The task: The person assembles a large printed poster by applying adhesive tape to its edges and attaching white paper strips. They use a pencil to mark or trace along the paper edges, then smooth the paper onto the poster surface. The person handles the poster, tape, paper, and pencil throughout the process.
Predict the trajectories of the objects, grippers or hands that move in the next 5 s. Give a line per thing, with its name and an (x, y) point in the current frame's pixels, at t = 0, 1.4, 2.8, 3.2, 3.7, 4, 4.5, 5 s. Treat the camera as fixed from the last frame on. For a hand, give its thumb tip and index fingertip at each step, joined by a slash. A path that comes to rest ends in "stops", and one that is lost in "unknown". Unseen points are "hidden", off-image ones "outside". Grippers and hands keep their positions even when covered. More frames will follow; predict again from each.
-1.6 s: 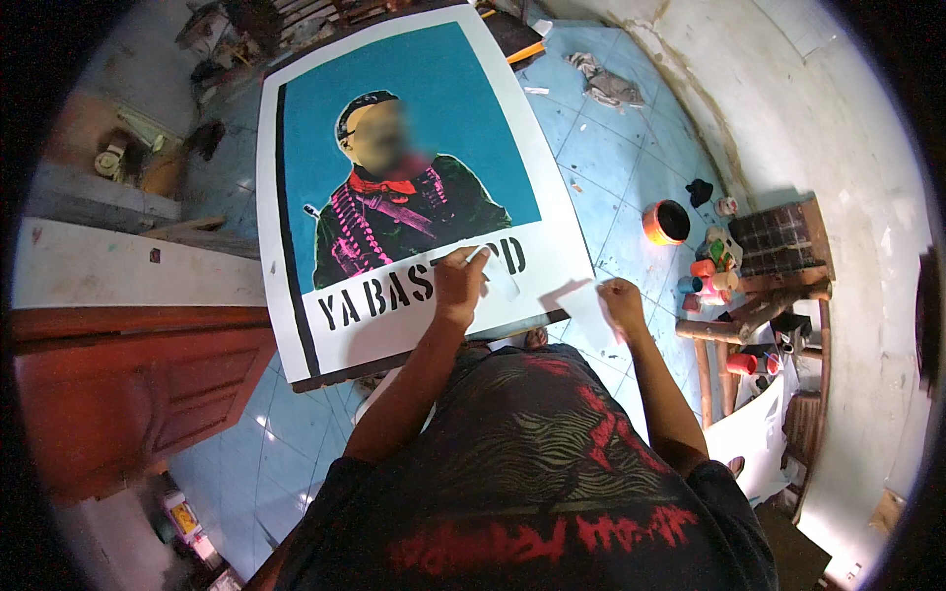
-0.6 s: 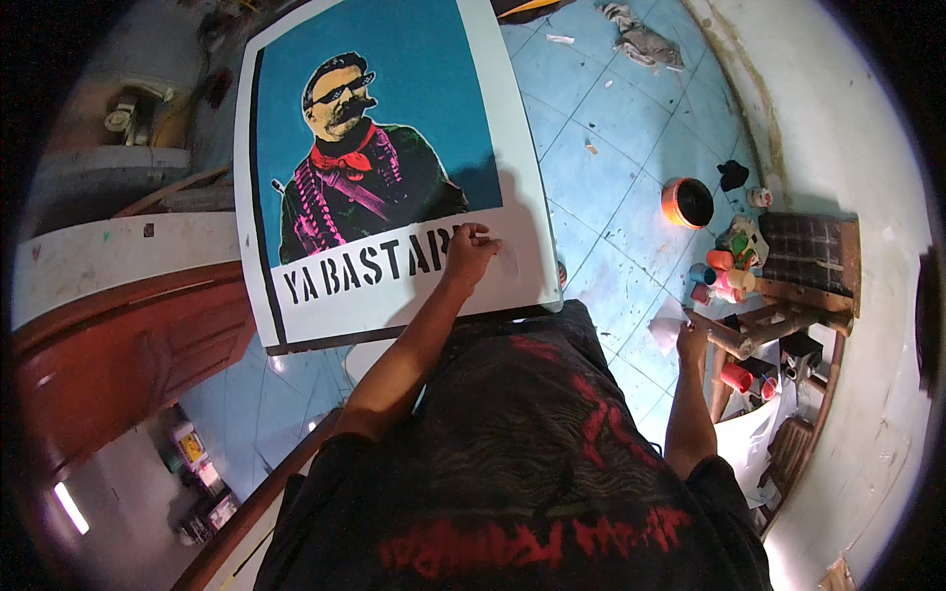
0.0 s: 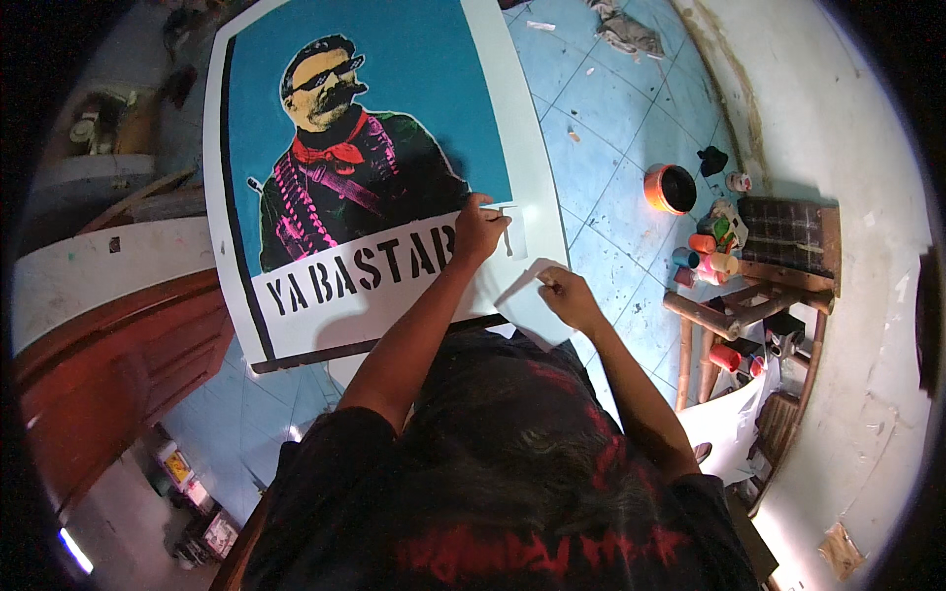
larger white paper sheet: (534, 307) (507, 306) stops
left hand: (508, 221)/(489, 202) (503, 244)/(505, 212) (503, 246)/(506, 216) (506, 241)/(505, 211) stops
right hand: (544, 286)/(545, 280) (517, 239)/(519, 249) (526, 248)/(537, 241) (526, 244)/(538, 238) (526, 241)/(538, 238) (526, 238)/(538, 238) (526, 200)/(536, 202) (525, 198)/(538, 198)

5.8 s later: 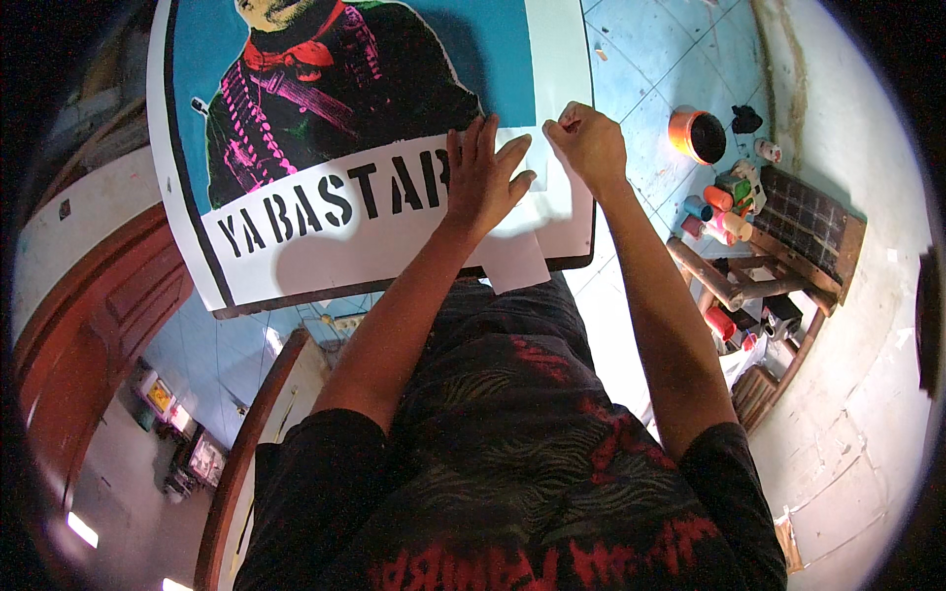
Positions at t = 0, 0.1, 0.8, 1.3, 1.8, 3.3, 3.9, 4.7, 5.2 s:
small white paper piece: (525, 157) (524, 156) (519, 158) (519, 159) (504, 165) (516, 156) (515, 156) (515, 151) (510, 164)
left hand: (528, 175)/(524, 139) (527, 175)/(523, 138) (519, 177)/(515, 136) (515, 167)/(501, 122) (485, 168)/(484, 132) (532, 193)/(534, 149) (531, 193)/(537, 149) (525, 176)/(533, 140) (512, 166)/(521, 136)
right hand: (551, 126)/(563, 130) (550, 127)/(562, 131) (624, 211)/(622, 215) (617, 233)/(609, 229) (625, 291)/(618, 292) (602, 317)/(604, 312) (603, 316)/(606, 313) (604, 311)/(606, 305) (586, 341)/(589, 336)

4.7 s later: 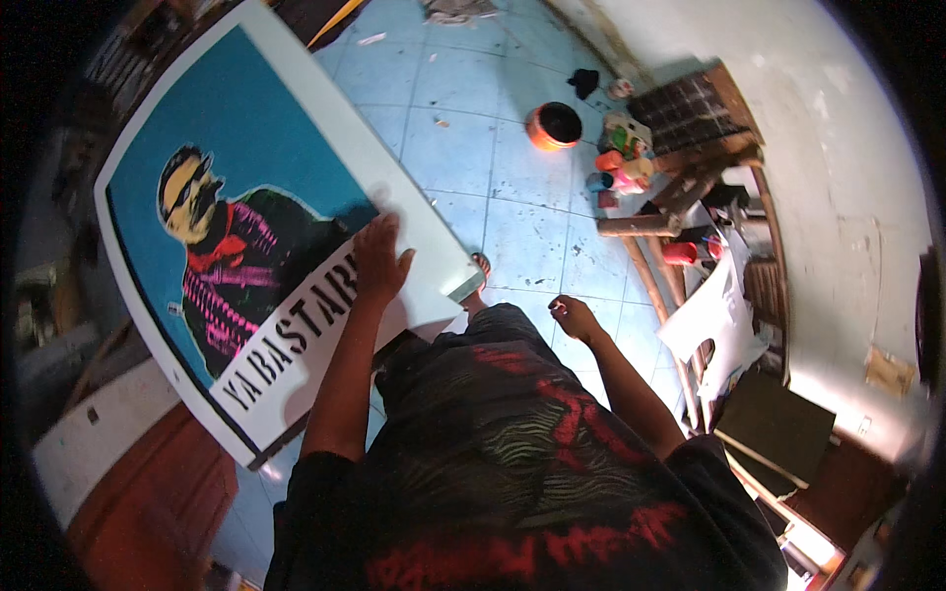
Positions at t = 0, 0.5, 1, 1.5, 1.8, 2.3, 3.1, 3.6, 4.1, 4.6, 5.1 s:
small white paper piece: (393, 239) (400, 250) (384, 259) (388, 239) stops
thin blue paintbrush: hidden hidden hidden (710, 245) (710, 245) (710, 245) (696, 251) (693, 251) (701, 252) (679, 203) (525, 288)
left hand: (409, 252)/(396, 224) (398, 251)/(390, 226) (385, 245)/(372, 227) (381, 212)/(370, 204) (490, 195)/(485, 184) (537, 136)/(533, 132) (548, 258)/(534, 259) (557, 257)/(537, 263) (600, 243)/(587, 243) (678, 227)/(663, 220) (549, 307)/(550, 318)
right hand: (551, 312)/(551, 307) (558, 346)/(560, 342) (583, 347)/(582, 347) (649, 329)/(646, 328) (647, 333)/(644, 334) (679, 287)/(680, 288) (702, 247)/(698, 257) (704, 250)/(700, 258) (714, 246)/(712, 249) (685, 183)/(677, 182) (532, 291)/(524, 286)

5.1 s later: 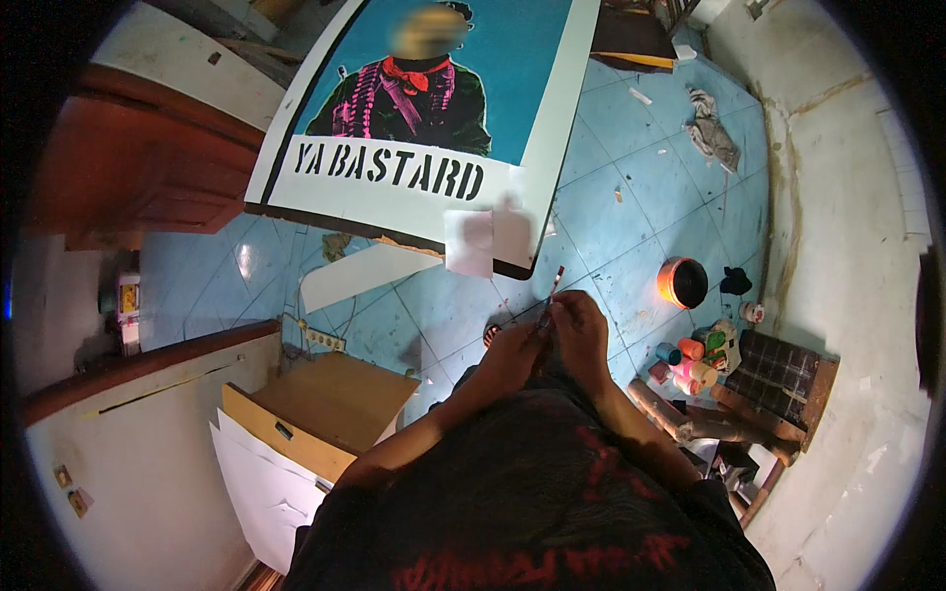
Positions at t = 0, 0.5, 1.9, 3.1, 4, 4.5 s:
thin blue paintbrush: (548, 304) (551, 235) (548, 191) (547, 190) (559, 191) (566, 192)
left hand: (548, 335)/(538, 348) (509, 249)/(506, 235) (513, 238)/(523, 206) (511, 236)/(520, 199) stops
right hand: (550, 309)/(549, 301) (545, 241)/(546, 224) (529, 186)/(555, 175) (526, 186)/(553, 176) unknown

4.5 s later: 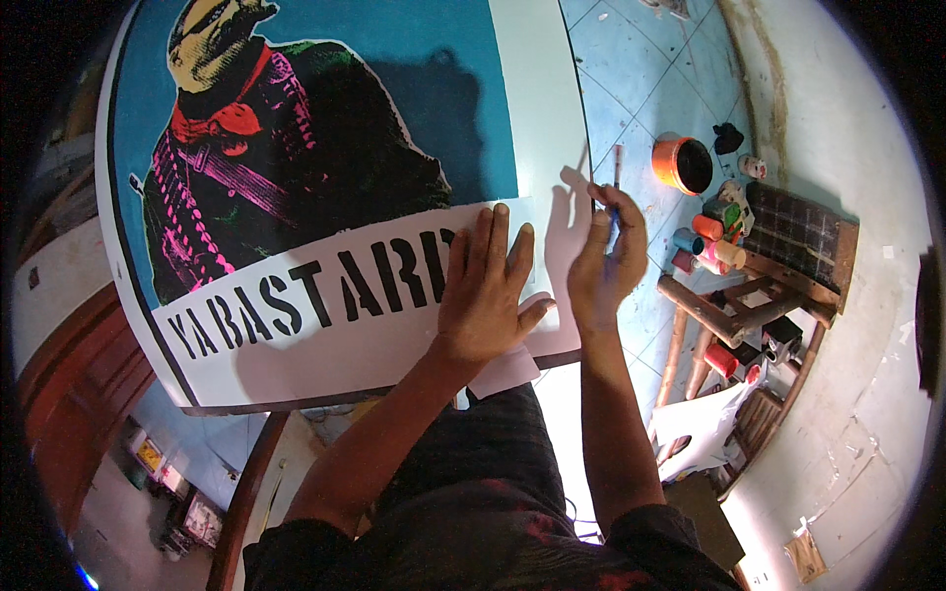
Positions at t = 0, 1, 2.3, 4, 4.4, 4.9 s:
thin blue paintbrush: (613, 214) (600, 248) stops
right hand: (592, 202)/(603, 187) (567, 215)/(568, 212) (566, 213)/(568, 212) (567, 217)/(566, 216) (564, 214)/(562, 210) (561, 212)/(562, 215)

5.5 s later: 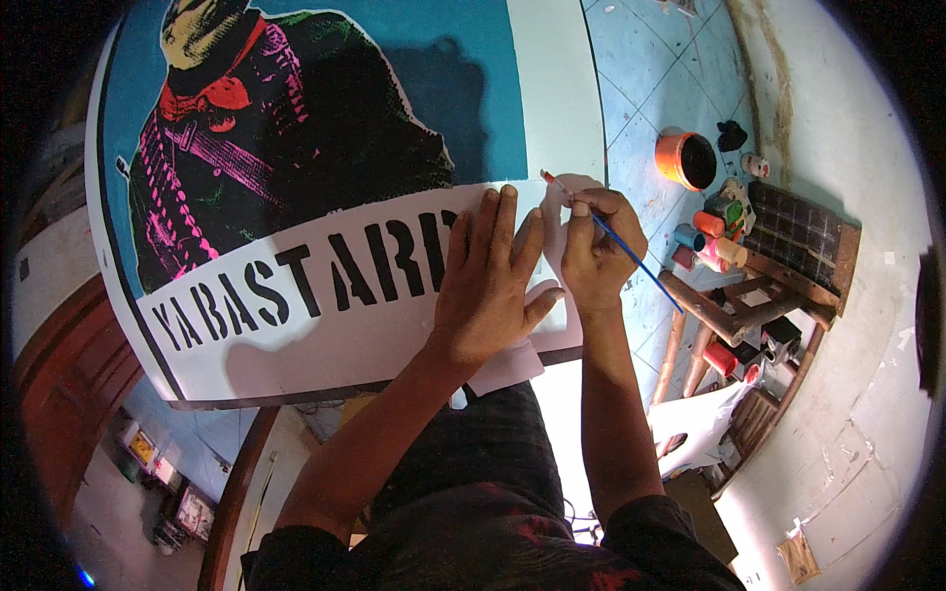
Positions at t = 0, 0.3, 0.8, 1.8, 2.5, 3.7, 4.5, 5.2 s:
small white paper piece: (522, 207) (523, 206) (524, 207) (524, 206) (519, 210) (451, 200) (335, 224) (482, 350)
thin blue paintbrush: (612, 236) (621, 224) (624, 219) (627, 220) (653, 215) (768, 351) (856, 155) hidden
left hand: (554, 288)/(533, 212) (553, 289)/(533, 214) (554, 287)/(534, 212) (554, 288)/(533, 213) (539, 277)/(521, 228) (450, 223)/(436, 197) (359, 217)/(340, 242) (556, 305)/(550, 326)
right hand: (576, 199)/(578, 196) (586, 194)/(580, 192) (588, 190)/(578, 192) (592, 189)/(583, 190) (638, 187)/(621, 187) (763, 337)/(752, 341) (847, 136)/(836, 139) unknown

